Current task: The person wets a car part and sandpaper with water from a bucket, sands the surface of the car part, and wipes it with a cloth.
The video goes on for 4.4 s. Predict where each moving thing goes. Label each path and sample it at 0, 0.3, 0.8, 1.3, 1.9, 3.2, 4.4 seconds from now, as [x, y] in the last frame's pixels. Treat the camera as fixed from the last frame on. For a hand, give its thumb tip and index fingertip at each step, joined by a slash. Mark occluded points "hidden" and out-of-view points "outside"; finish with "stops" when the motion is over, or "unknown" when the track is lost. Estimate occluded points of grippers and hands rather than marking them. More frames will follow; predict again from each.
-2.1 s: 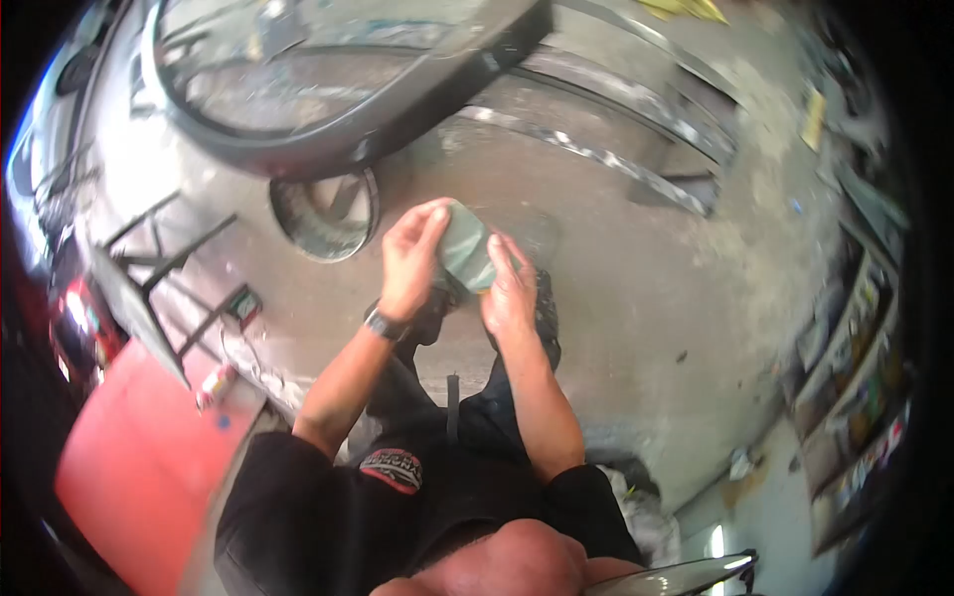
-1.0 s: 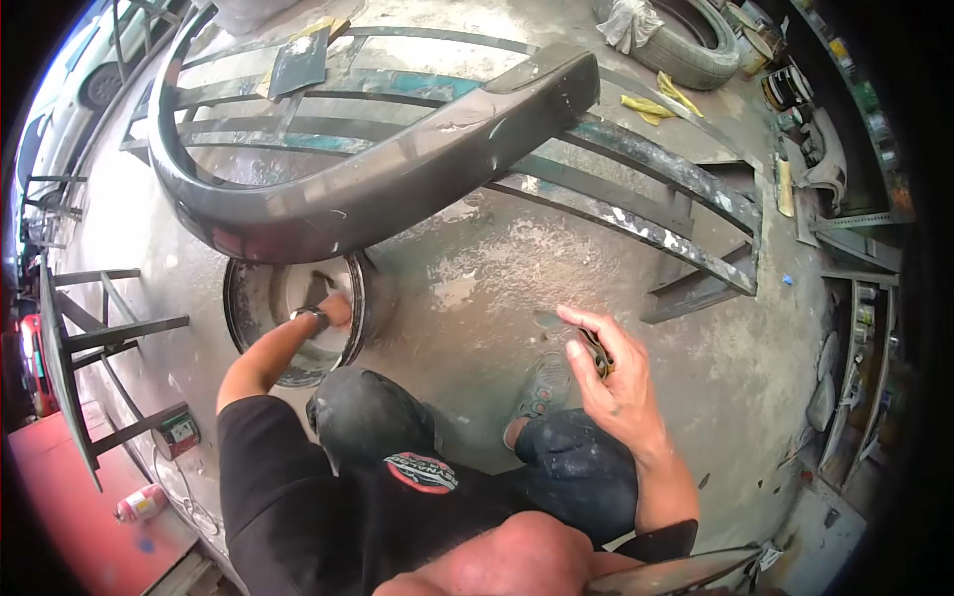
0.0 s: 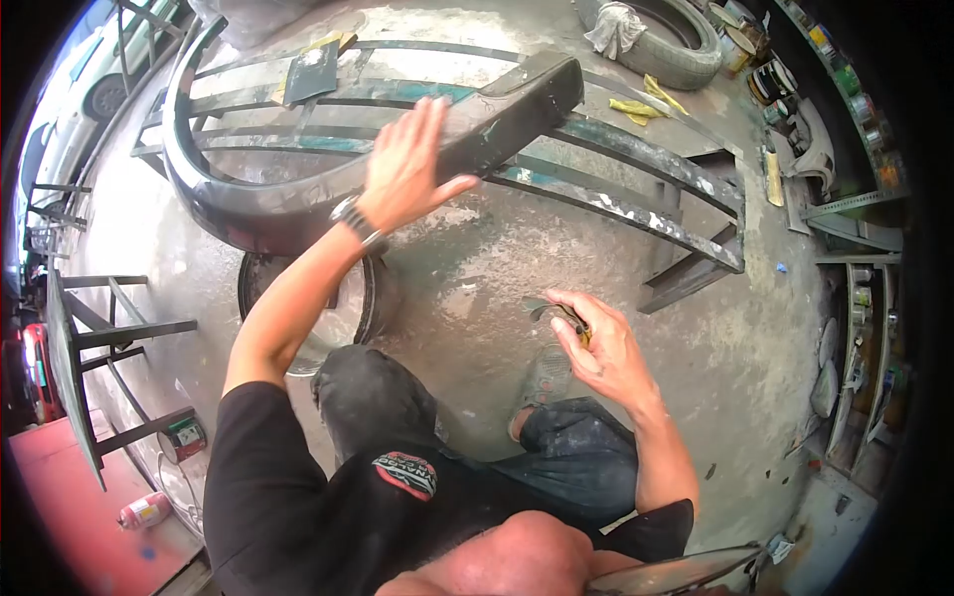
folded sandpaper with yellow backing: [568, 320] [590, 290] [362, 206] [468, 107] [444, 112] [515, 319] [518, 310]
dark curved car fender flare: [340, 204] [340, 204] [342, 202] [349, 202] [348, 199] [345, 205] [362, 253]
left hand: [475, 180]/[437, 99] [315, 232]/[271, 168] [356, 227]/[322, 167] [354, 226]/[319, 167] [353, 224]/[317, 171] [435, 213]/[421, 120] [401, 293]/[385, 202]
right hand: [558, 323]/[555, 298] [572, 289]/[570, 269] [364, 245]/[360, 206] [453, 122]/[472, 97] [418, 131]/[437, 102] [521, 313]/[516, 314] [529, 302]/[522, 297]

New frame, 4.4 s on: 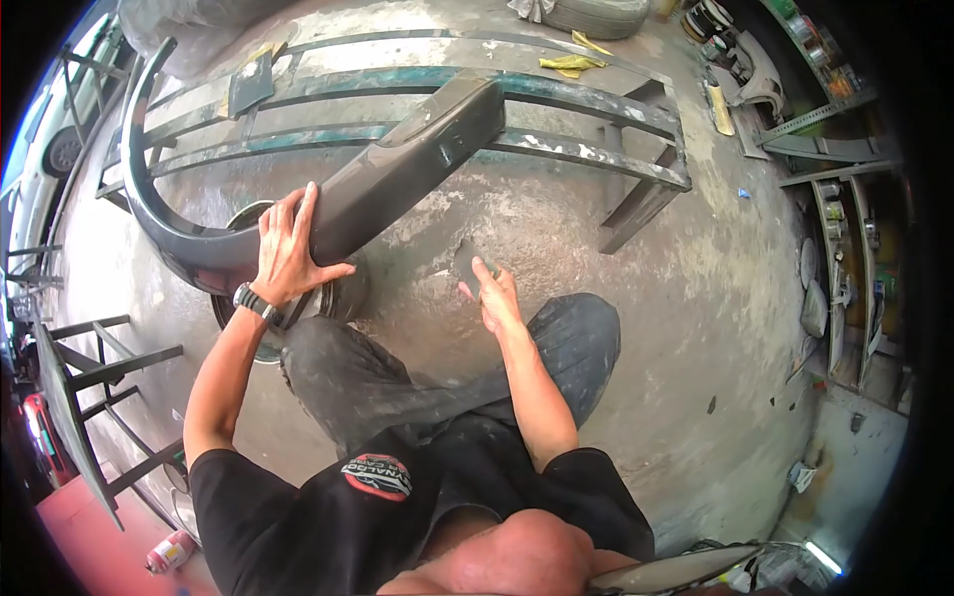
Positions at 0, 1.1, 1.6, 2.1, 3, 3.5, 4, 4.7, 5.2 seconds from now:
folded sandpaper with yellow backing: [468, 268] [483, 289] [468, 284] [460, 278] [425, 228] stops
blue-green cloth: hidden hidden [314, 311] [255, 317] [229, 244] [438, 125] [400, 145] [454, 112] [503, 69]
left hand: [346, 267]/[312, 182] [340, 293]/[330, 279] [307, 292]/[302, 278] [240, 302]/[252, 295] [235, 249]/[229, 233] [427, 139]/[446, 110] [394, 156]/[413, 128] [445, 119]/[468, 102] [499, 77]/[493, 64]
right hand: [476, 257]/[471, 255] [485, 281]/[489, 281] [470, 276]/[476, 276] [463, 268]/[468, 267] [443, 180]/[419, 190] [430, 180]/[423, 195] [432, 179]/[426, 200] stops

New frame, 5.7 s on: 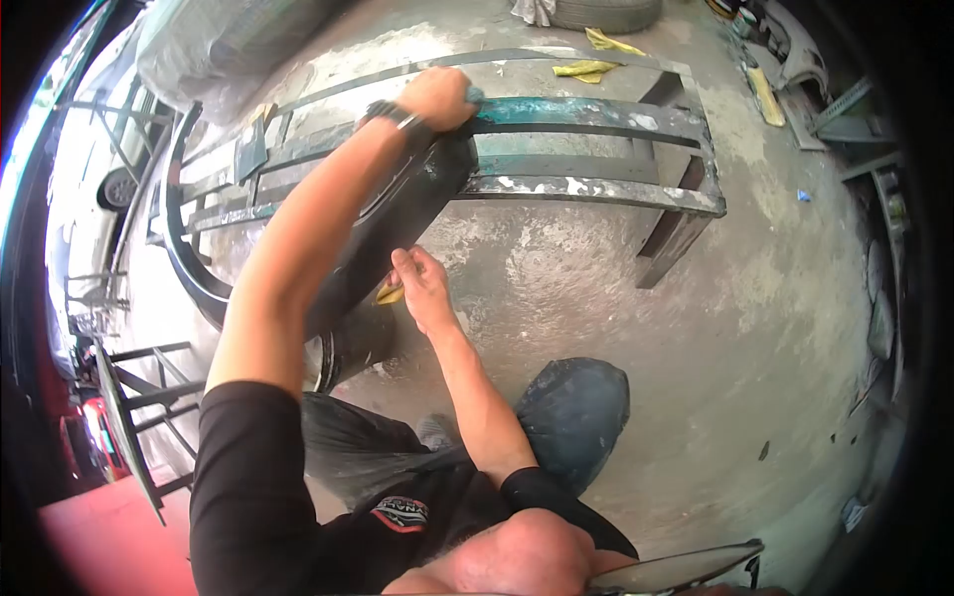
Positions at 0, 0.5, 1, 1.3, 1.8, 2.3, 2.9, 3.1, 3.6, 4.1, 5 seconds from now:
folded sandpaper with yellow backing: [389, 294] [390, 293] [391, 294] [388, 294] [391, 292] [419, 281] [410, 287] [404, 292] [399, 299] [398, 295] [406, 288]
blue-green cloth: [471, 95] [353, 224] [362, 217] [453, 125] [239, 284] [327, 359] [306, 372] [299, 376] [228, 353] [343, 251] [376, 222]
dark curved car fender flare: [328, 298] [324, 298] [325, 299] [329, 299] [315, 300] [311, 306] [304, 308] [303, 308] [312, 311] [321, 309] [328, 309]
left hand: [468, 110]/[455, 101] [351, 242]/[371, 208] [356, 240]/[372, 209] [422, 144]/[438, 121] [232, 302]/[241, 278] [331, 375]/[329, 361] [351, 375]/[348, 357] [300, 393]/[299, 375] [212, 347]/[213, 334] [337, 260]/[348, 225] [364, 243]/[381, 205]
right hand: [396, 249]/[396, 272] [395, 248]/[395, 270] [396, 248]/[398, 270] [396, 251]/[400, 272] [400, 251]/[399, 263] [418, 243]/[418, 243] [411, 245]/[409, 248] [405, 249]/[402, 252] [407, 258]/[405, 269] [402, 253]/[404, 268] [406, 249]/[407, 269]

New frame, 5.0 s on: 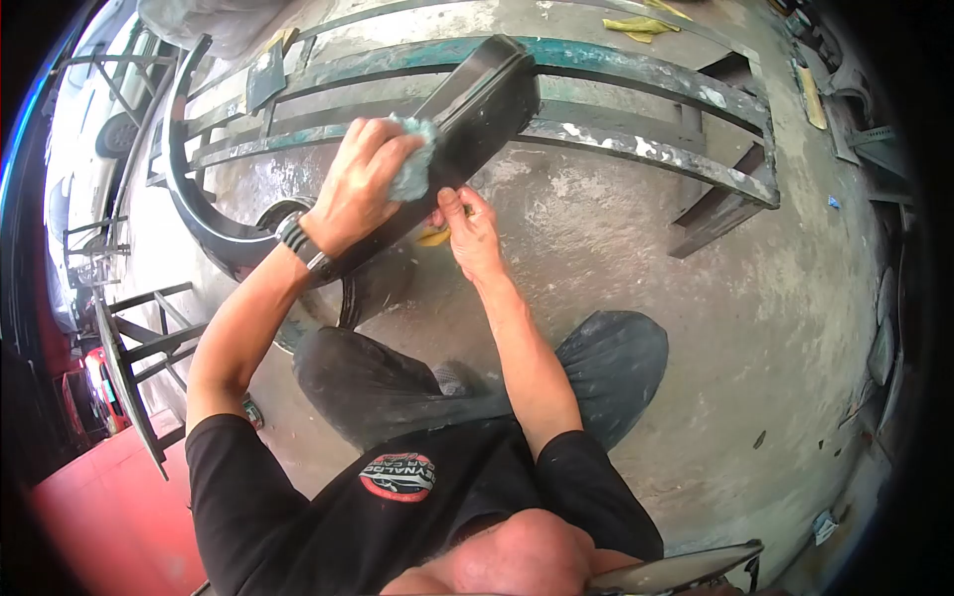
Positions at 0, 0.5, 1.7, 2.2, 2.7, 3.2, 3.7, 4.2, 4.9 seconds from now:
blue-green cloth: [411, 158] [406, 159] [526, 25] [533, 44] [332, 179] [363, 169] [421, 157] [534, 81] [498, 108]
dark curved car fender flare: [340, 249] [336, 255] [365, 223] [353, 230] [338, 239] [327, 252] [338, 250] [353, 248] [359, 248]
left hand: [394, 180]/[421, 139] [394, 178]/[405, 143] [518, 33]/[503, 21] [516, 48]/[530, 34] [330, 187]/[343, 157] [351, 176]/[378, 152] [401, 169]/[417, 131] [495, 90]/[502, 65] [472, 117]/[480, 83]

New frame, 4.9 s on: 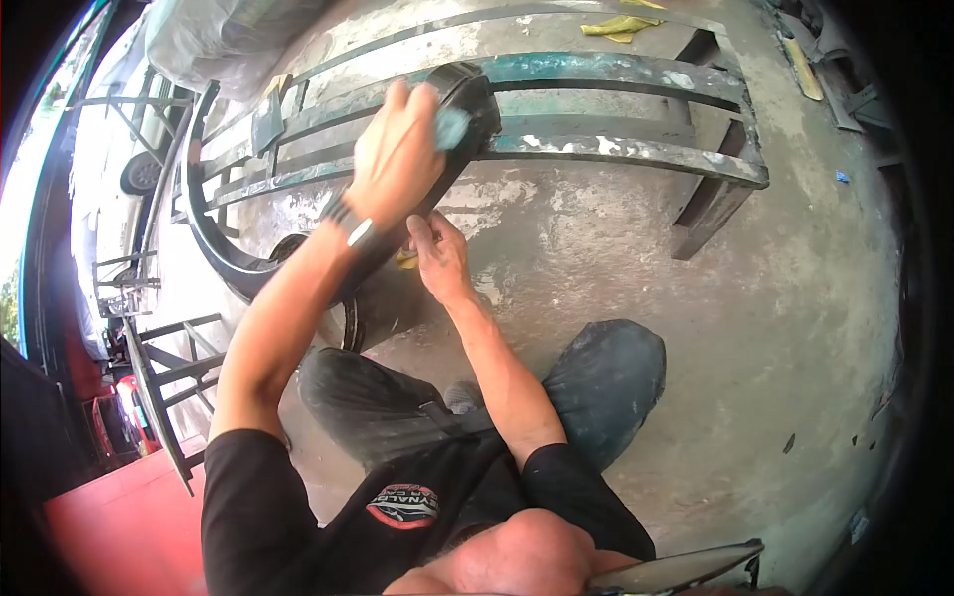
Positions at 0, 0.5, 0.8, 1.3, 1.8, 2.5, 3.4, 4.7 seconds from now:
blue-green cloth: [449, 128] [449, 140] [493, 81] [369, 208] [362, 205] [290, 219] hidden [453, 105]
dark curved car fender flare: [346, 271] [338, 270] [334, 276] [325, 277] [327, 280] [316, 275] [325, 269] [342, 264]
left hand: [427, 141]/[427, 109] [422, 152]/[423, 117] [465, 90]/[459, 70] [353, 206]/[367, 183] [355, 211]/[356, 180] [277, 229]/[276, 207] [393, 324]/[383, 305] [436, 122]/[452, 85]

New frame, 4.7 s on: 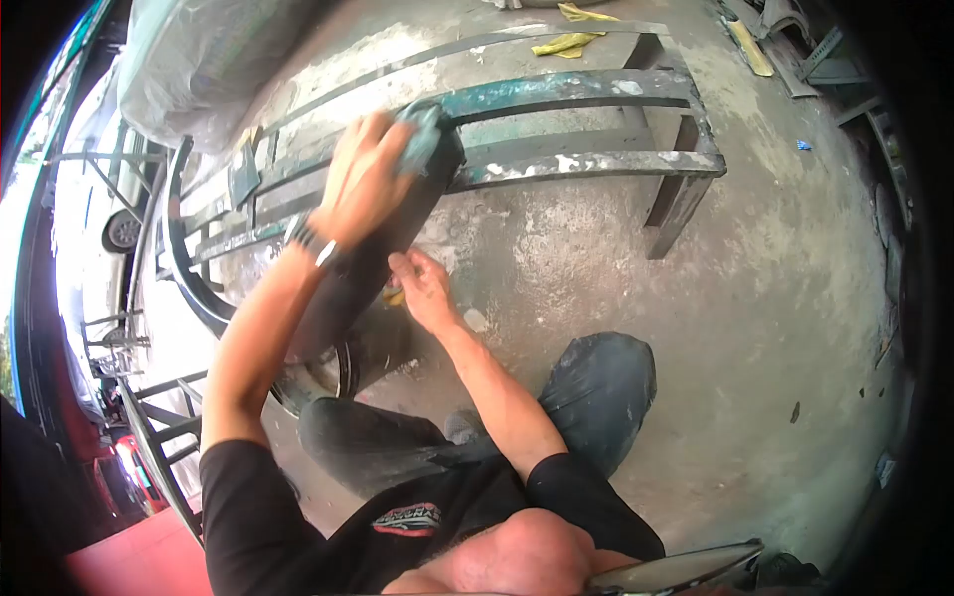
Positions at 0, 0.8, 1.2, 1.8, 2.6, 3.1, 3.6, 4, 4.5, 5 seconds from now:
blue-green cloth: [419, 145] [420, 144] [443, 93] [385, 121] [434, 87] [438, 90] [353, 178] [398, 95] [291, 259] [314, 413]
left hand: [405, 162]/[416, 125] [401, 171]/[425, 126] [445, 103]/[419, 100] [402, 123]/[385, 130] [427, 97]/[403, 103] [434, 98]/[411, 101] [358, 192]/[353, 177] [407, 102]/[388, 123] [285, 275]/[279, 259] [309, 421]/[309, 406]
right hand: [391, 254]/[399, 277] [391, 254]/[398, 277] [391, 254]/[399, 276] [392, 254]/[398, 278] [392, 254]/[397, 275] [391, 256]/[396, 280] [389, 258]/[392, 269] [399, 249]/[402, 260] stops

